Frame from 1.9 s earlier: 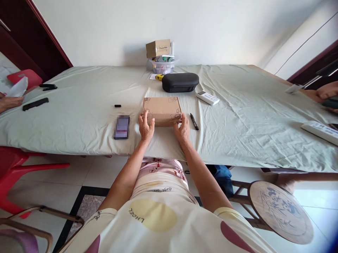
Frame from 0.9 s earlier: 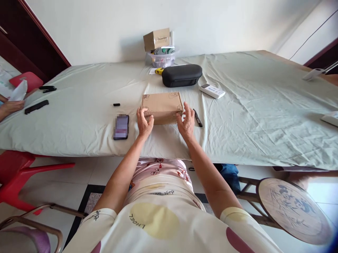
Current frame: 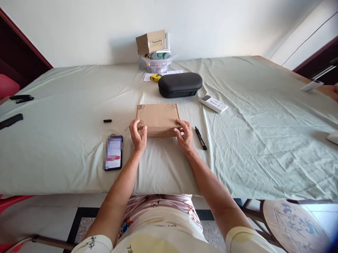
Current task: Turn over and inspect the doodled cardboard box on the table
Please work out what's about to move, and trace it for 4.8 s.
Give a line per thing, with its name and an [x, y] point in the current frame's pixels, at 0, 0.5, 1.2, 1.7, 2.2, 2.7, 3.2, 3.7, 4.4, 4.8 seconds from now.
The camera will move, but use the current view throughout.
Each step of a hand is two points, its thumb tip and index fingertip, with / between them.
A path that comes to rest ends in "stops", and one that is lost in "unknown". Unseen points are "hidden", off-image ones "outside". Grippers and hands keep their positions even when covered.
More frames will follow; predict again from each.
left hand: [145, 127]/[139, 121] [151, 129]/[141, 122] [154, 131]/[141, 123] [154, 133]/[142, 125] [154, 133]/[143, 126] [152, 130]/[137, 121] [148, 128]/[134, 118] [151, 130]/[140, 123] [147, 129]/[138, 121] [140, 128]/[135, 120]
right hand: [174, 129]/[174, 121] [177, 128]/[177, 120] [180, 131]/[179, 122] [181, 133]/[181, 123] [179, 133]/[181, 124] [179, 129]/[179, 122] [177, 125]/[178, 119] [176, 127]/[178, 122] [181, 126]/[181, 118] [196, 130]/[200, 127]

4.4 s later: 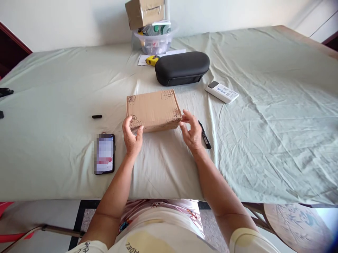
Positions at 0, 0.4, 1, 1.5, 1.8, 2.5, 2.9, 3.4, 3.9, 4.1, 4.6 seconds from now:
black marker pen: [205, 136] [203, 135] [190, 132] [198, 130] [185, 133] [200, 126] [195, 123] [191, 123] stops
smartphone with ring holder: [105, 153] [105, 153] [105, 153] [105, 153] [105, 153] [105, 153] [105, 153] [112, 148] [144, 144] [158, 132] [162, 133]
left hand: [142, 126]/[131, 117] [133, 125]/[127, 115] [130, 124]/[125, 115] [130, 124]/[126, 115] [131, 124]/[128, 116] [131, 124]/[123, 113] [110, 136]/[93, 126] [120, 155]/[102, 150] [154, 153]/[134, 145] [170, 141]/[146, 134] [173, 140]/[147, 133]
right hand: [181, 121]/[182, 111] [199, 123]/[204, 119] [189, 133]/[185, 130] [188, 125]/[184, 118] [177, 131]/[175, 121] [193, 120]/[194, 114] [198, 128]/[191, 118] [197, 122]/[195, 113] [172, 151]/[163, 138] [171, 165]/[164, 155] [169, 159]/[168, 158]

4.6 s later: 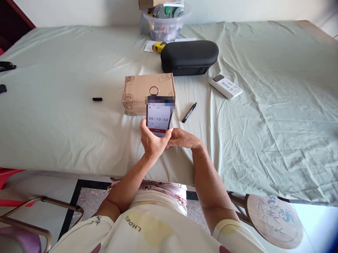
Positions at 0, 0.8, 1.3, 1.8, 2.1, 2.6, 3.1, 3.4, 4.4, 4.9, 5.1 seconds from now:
doodled cardboard box: [148, 91] [148, 91] [148, 91] [157, 91] [157, 88] [160, 86] [162, 89] [161, 88] [155, 85] [148, 79] [151, 78]
black marker pen: [189, 112] [193, 110] [195, 101] stops
smartphone with ring holder: [159, 117] [105, 122] stops
left hand: [169, 127]/[145, 118] [113, 129]/[98, 121] [145, 103]/[122, 87] [144, 110]/[129, 101] [146, 113]/[127, 99] [145, 113]/[131, 98] [146, 114]/[137, 101] [157, 120]/[158, 109] [156, 119]/[155, 107] [164, 127]/[164, 113] [161, 127]/[165, 115]
right hand: [164, 144]/[163, 144] [184, 118]/[182, 115] [185, 118]/[188, 106] [177, 118]/[185, 104] [182, 120]/[192, 107] [185, 119]/[191, 106] [186, 117]/[192, 104] [180, 119]/[185, 104] [183, 120]/[185, 108] [165, 133]/[163, 117] [175, 126]/[172, 112]

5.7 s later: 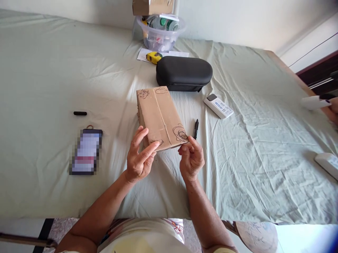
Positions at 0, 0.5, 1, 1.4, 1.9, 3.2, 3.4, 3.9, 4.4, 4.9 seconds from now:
doodled cardboard box: [160, 118] [155, 115] [151, 111] [163, 114] [161, 113] [165, 119] [170, 125] [172, 136] [166, 108] [166, 109]
left hand: [152, 152]/[159, 144] [142, 147]/[145, 136] [134, 142]/[134, 131] [143, 141]/[142, 135] [144, 140]/[139, 131] [155, 144]/[139, 128] [151, 150]/[139, 133] [140, 162]/[137, 140] [141, 138]/[138, 130] [143, 138]/[137, 129]
right hand: [183, 146]/[186, 136] [173, 143]/[172, 140] [176, 142]/[176, 137] [181, 140]/[182, 138] [172, 144]/[173, 140] [175, 144]/[181, 137] [185, 152]/[188, 141] [193, 161]/[198, 149] [175, 142]/[174, 138] [170, 144]/[170, 137]

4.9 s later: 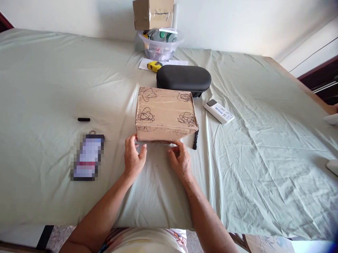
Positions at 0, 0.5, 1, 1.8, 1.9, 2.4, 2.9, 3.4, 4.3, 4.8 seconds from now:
doodled cardboard box: [166, 115] [168, 122] [166, 134] [173, 136] [173, 136] [172, 133] [159, 130] [156, 131] [161, 136] [151, 133]
left hand: [144, 143]/[137, 135] [141, 147]/[135, 137] [142, 151]/[149, 149] [155, 156]/[162, 151] [156, 156]/[162, 151] [152, 154]/[160, 150] [144, 151]/[147, 146] [143, 148]/[146, 141] [144, 153]/[148, 148] [144, 156]/[147, 138]
right hand: [170, 150]/[170, 142] [161, 155]/[159, 151] [150, 176]/[143, 170] [155, 173]/[164, 154] [156, 172]/[164, 153] [173, 159]/[180, 146] [197, 145]/[188, 153] [185, 149]/[183, 149] [191, 154]/[198, 142] [164, 181]/[167, 160]

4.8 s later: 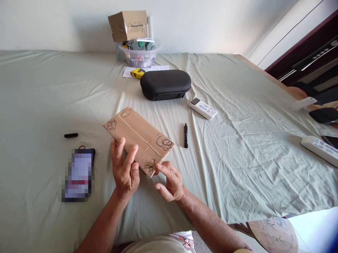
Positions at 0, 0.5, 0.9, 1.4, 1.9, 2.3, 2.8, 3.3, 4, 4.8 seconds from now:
doodled cardboard box: [139, 139] [144, 138] [146, 135] [144, 132] [139, 130] [137, 129] [150, 127] [146, 127] [142, 128] [142, 128]
left hand: [136, 164]/[136, 145] [154, 170]/[147, 151] [148, 168]/[147, 152] [140, 165]/[143, 150] [133, 162]/[134, 147] [123, 162]/[123, 147] [134, 152]/[127, 144] [137, 152]/[130, 145] [133, 151]/[111, 138] [154, 159]/[146, 148]
right hand: [159, 185]/[158, 164] [167, 163]/[165, 152] [172, 151]/[170, 147] [166, 153]/[165, 149] [160, 153]/[159, 148] [161, 152]/[161, 144] [171, 150]/[171, 143] [162, 152]/[163, 151] [151, 164]/[152, 167] [150, 166]/[149, 168]

